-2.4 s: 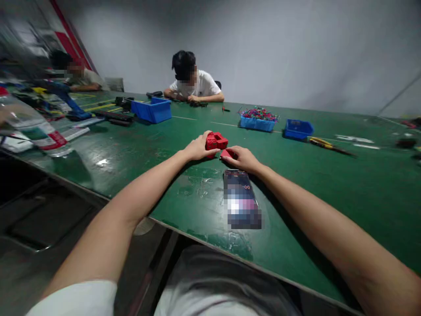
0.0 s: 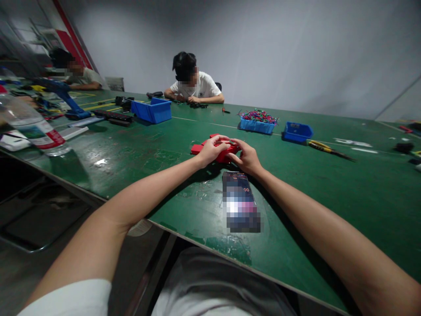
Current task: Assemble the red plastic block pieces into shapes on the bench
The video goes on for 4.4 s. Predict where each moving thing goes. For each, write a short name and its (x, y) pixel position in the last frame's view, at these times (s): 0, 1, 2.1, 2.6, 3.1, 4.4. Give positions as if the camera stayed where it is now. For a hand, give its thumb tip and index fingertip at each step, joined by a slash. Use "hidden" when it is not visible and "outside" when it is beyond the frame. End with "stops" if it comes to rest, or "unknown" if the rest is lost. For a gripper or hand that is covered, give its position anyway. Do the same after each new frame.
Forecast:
left hand: (229, 146)/(229, 141) (226, 137)/(223, 139) (232, 145)/(229, 145) (229, 149)/(232, 147) (229, 147)/(230, 150) (230, 148)/(229, 152)
right hand: (227, 154)/(229, 141) (230, 151)/(232, 136) (232, 146)/(230, 144) (232, 147)/(230, 150) (231, 147)/(232, 153) (231, 146)/(233, 154)

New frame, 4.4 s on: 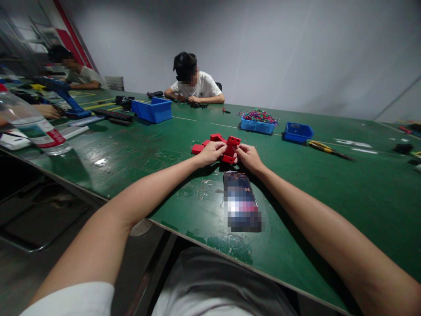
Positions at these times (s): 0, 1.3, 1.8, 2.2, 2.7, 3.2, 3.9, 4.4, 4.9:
large notched red plastic block: (231, 147) (231, 148) (224, 143) (222, 142) (220, 140) (219, 139) (220, 142) stops
small flat red plastic piece: (227, 159) (227, 159) (227, 159) (227, 159) (230, 153) (233, 149) (234, 145) stops
left hand: (231, 148)/(230, 152) (231, 147)/(229, 152) (223, 139)/(225, 144) (220, 138)/(224, 141) (217, 138)/(223, 140) (217, 132)/(217, 138) (231, 142)/(227, 141) stops
right hand: (232, 146)/(234, 154) (232, 149)/(233, 153) (233, 149)/(231, 149) (225, 159)/(223, 152) (227, 158)/(228, 150) (234, 146)/(238, 145) (233, 148)/(235, 141) (234, 149)/(238, 141) (233, 150)/(235, 142)

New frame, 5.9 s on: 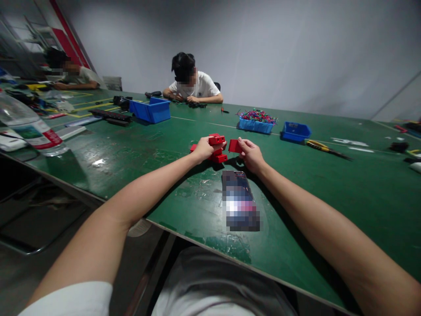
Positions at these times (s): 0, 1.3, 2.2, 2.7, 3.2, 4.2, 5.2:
right hand: (238, 139)/(237, 144) (234, 143)/(231, 143) (232, 146)/(234, 144) stops

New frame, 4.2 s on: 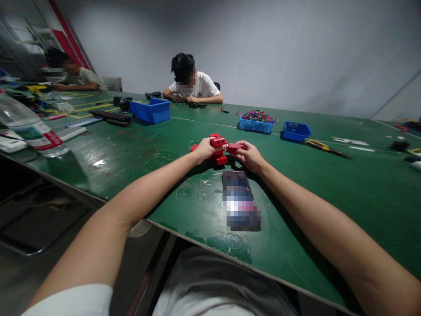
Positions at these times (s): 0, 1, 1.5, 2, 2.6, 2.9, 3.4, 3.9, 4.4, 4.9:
left hand: (229, 148)/(226, 144) (225, 147)/(219, 138) (220, 151)/(222, 139) (221, 150)/(222, 138) (221, 148)/(221, 138) (222, 148)/(221, 138) (219, 148)/(220, 138) (219, 149)/(221, 137) (220, 148)/(221, 138) (224, 150)/(224, 139)
right hand: (232, 151)/(237, 146) (234, 149)/(237, 142) (233, 151)/(234, 141) (233, 151)/(233, 141) (234, 147)/(234, 138) (238, 143)/(237, 136) (236, 145)/(233, 135) (232, 149)/(227, 145) (234, 147)/(243, 149) (233, 146)/(244, 148)

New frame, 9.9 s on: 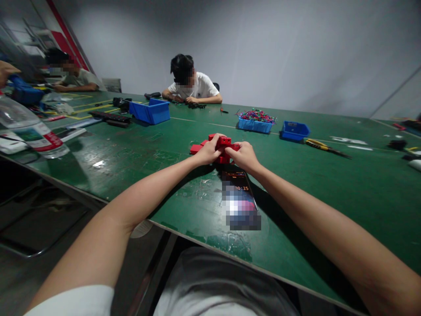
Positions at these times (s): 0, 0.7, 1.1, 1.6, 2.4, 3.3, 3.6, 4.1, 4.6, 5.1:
small flat red plastic piece: (234, 147) (233, 148) (233, 149) (233, 149) (228, 151) (229, 151) (228, 152) (228, 151) (227, 153) (227, 154)
right hand: (227, 150)/(228, 156) (227, 150)/(233, 156) (226, 150)/(231, 156) (227, 150)/(233, 156) (226, 145)/(229, 154) (230, 146)/(225, 153) (228, 146)/(225, 155) (231, 144)/(222, 150) (228, 148)/(226, 149) (228, 146)/(226, 142)

